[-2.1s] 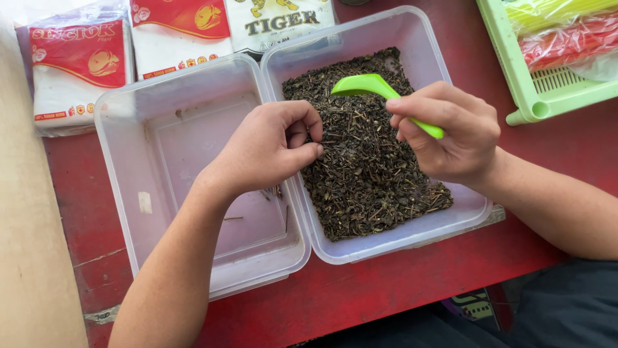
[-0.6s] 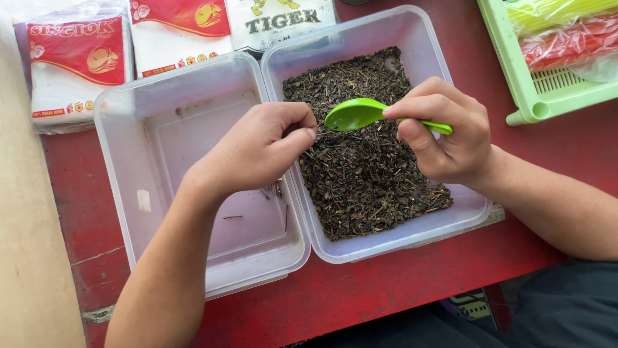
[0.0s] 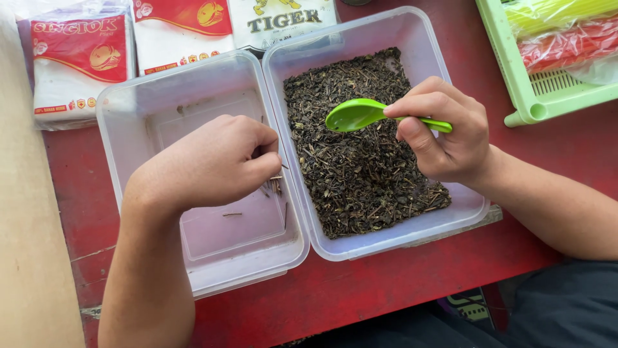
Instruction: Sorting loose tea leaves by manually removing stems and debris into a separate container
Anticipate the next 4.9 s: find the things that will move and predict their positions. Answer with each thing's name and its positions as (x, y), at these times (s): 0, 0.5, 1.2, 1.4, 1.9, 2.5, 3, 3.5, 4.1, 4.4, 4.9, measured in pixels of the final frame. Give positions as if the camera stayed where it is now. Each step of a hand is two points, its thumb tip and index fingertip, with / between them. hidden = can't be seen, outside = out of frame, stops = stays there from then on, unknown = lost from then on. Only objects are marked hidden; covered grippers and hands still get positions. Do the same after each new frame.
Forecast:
green plastic spoon: (381, 111) (382, 112) (374, 118) (375, 116) (381, 113) (394, 115) (389, 106) (372, 115) stops
left hand: (266, 159)/(241, 174) (267, 164)/(250, 173) (298, 155)/(311, 152) (309, 151)/(313, 153) (317, 143)/(311, 150) (311, 143)/(315, 148) (311, 151)/(314, 147) (316, 147)/(316, 146) (317, 145)/(316, 145) stops
right hand: (404, 121)/(391, 110) (405, 122)/(390, 111) (399, 132)/(381, 117) (404, 127)/(384, 116) (420, 121)/(392, 106) (396, 115)/(397, 110) (401, 103)/(389, 102) (386, 116)/(373, 112) (387, 115)/(374, 112) stops

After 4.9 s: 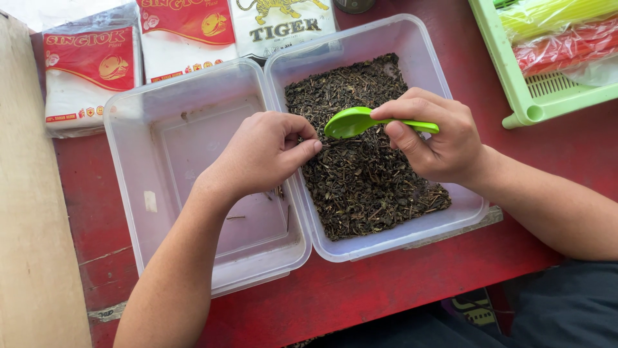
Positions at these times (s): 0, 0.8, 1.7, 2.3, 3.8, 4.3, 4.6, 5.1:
green plastic spoon: (374, 117) (379, 115) (379, 116) (383, 114) (390, 103) (385, 92) (377, 110) (374, 92)
left hand: (317, 145)/(318, 149) (316, 140)/(316, 148) (305, 156)/(312, 153) (312, 139)/(314, 152) (295, 146)/(280, 146) (307, 139)/(288, 159) (331, 128)/(312, 143) (308, 110)/(318, 96)
right hand: (388, 116)/(375, 114) (395, 119)/(381, 115) (395, 118)/(381, 113) (398, 118)/(386, 114) (405, 103)/(391, 103) (398, 91)/(386, 85) (390, 119)/(377, 111) (389, 108)/(374, 94)

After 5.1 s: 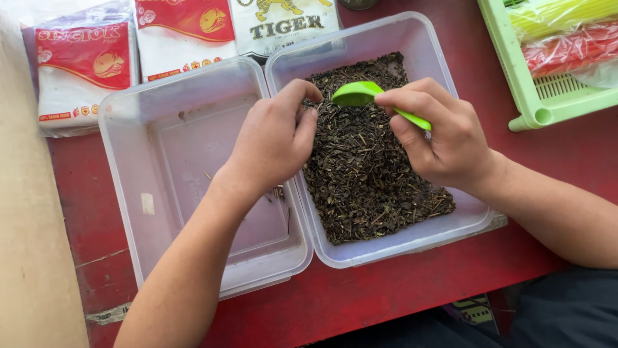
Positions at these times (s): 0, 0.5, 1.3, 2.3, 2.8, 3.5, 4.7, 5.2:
green plastic spoon: (380, 96) (377, 92) (374, 78) (362, 86) (381, 116) (398, 103) (411, 89) (402, 108)
thin pale tea stem: hidden hidden hidden hidden hidden hidden (345, 147) (334, 123)
left hand: (310, 112)/(320, 98) (321, 107)/(325, 105) (296, 88)/(302, 88) (307, 84)/(301, 98) (318, 99)/(310, 111) (339, 153)/(346, 139) (336, 146)/(340, 143) (324, 124)/(332, 127)
right hand: (395, 113)/(380, 98) (397, 110)/(378, 92) (396, 106)/(376, 81) (388, 77)/(363, 74) (414, 119)/(392, 111) (428, 96)/(408, 93) (439, 95)/(426, 87) (426, 113)/(414, 106)

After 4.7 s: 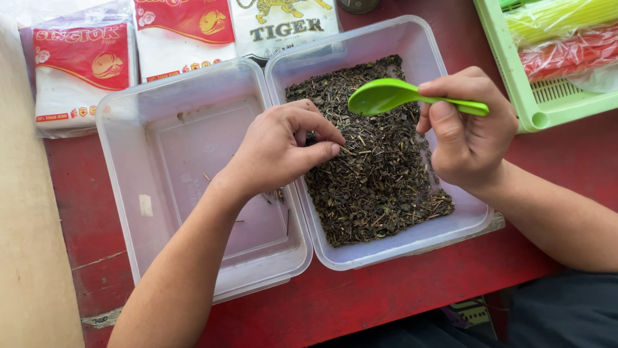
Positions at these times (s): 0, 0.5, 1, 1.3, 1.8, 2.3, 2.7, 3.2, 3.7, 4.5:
green plastic spoon: (411, 93) (402, 112) (403, 112) (408, 106) (407, 109) (406, 110) (403, 113) (396, 109) (399, 128) (400, 127)
thin pale tea stem: (346, 150) (335, 125) (338, 129) (336, 133) hidden hidden hidden hidden hidden hidden
left hand: (337, 149)/(341, 146) (324, 126)/(333, 130) (328, 131)/(333, 134) (322, 136)/(327, 140) (312, 105)/(294, 130) (316, 131)/(316, 137) (316, 124)/(310, 140) (317, 115)/(300, 137) (311, 140)/(316, 138) (320, 130)/(322, 135)
right hand: (440, 99)/(426, 90) (427, 116)/(414, 110) (424, 119)/(413, 110) (430, 111)/(419, 106) (433, 107)/(419, 104) (427, 110)/(416, 105) (425, 114)/(414, 107) (419, 116)/(407, 106) (417, 129)/(407, 120) (419, 125)/(406, 122)

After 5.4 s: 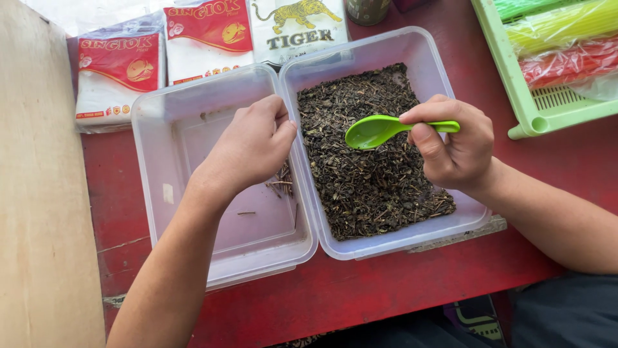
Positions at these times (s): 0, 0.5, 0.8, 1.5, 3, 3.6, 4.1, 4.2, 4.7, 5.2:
green plastic spoon: (398, 125) (397, 124) (397, 124) (397, 124) (397, 122) (396, 125) (399, 119) (399, 120) (400, 108) (403, 142)
left hand: (289, 125)/(283, 136) (286, 141)/(282, 152) (293, 157)/(287, 166) (273, 89)/(271, 96) (290, 126)/(287, 123) (270, 158)/(273, 159) (312, 143)/(296, 144) (319, 128)/(308, 123) (325, 130)/(319, 126) (338, 147)/(320, 137)
right hand: (416, 120)/(404, 120) (414, 119)/(402, 118) (413, 118)/(402, 119) (415, 121)/(405, 116) (413, 117)/(402, 117) (411, 118)/(402, 119) (415, 116)/(406, 117) (416, 117)/(406, 116) (411, 109)/(400, 104) (414, 157)/(403, 144)

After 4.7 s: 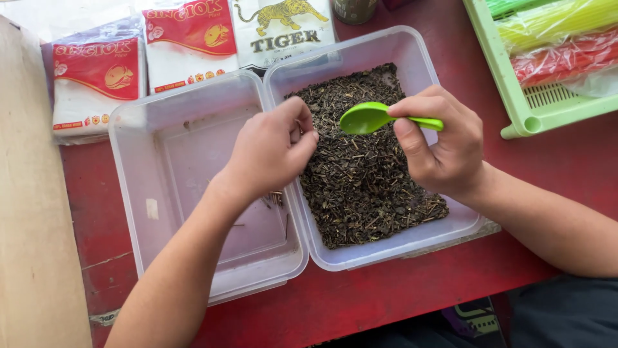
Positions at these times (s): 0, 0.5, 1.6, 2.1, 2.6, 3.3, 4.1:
green plastic spoon: (388, 115) (392, 151) (387, 137) (390, 127) (385, 128) (389, 110) (385, 102)
left hand: (313, 137)/(306, 133) (326, 155)/(308, 145) (335, 163)/(311, 148) (338, 147)/(312, 149) (332, 156)/(319, 155) (318, 144)/(327, 147) (323, 153)/(319, 153)
right hand: (399, 116)/(389, 110) (405, 167)/(393, 153) (397, 118)/(388, 127) (404, 107)/(393, 115) (398, 113)/(389, 117) (403, 118)/(393, 108) (393, 110)/(382, 100)

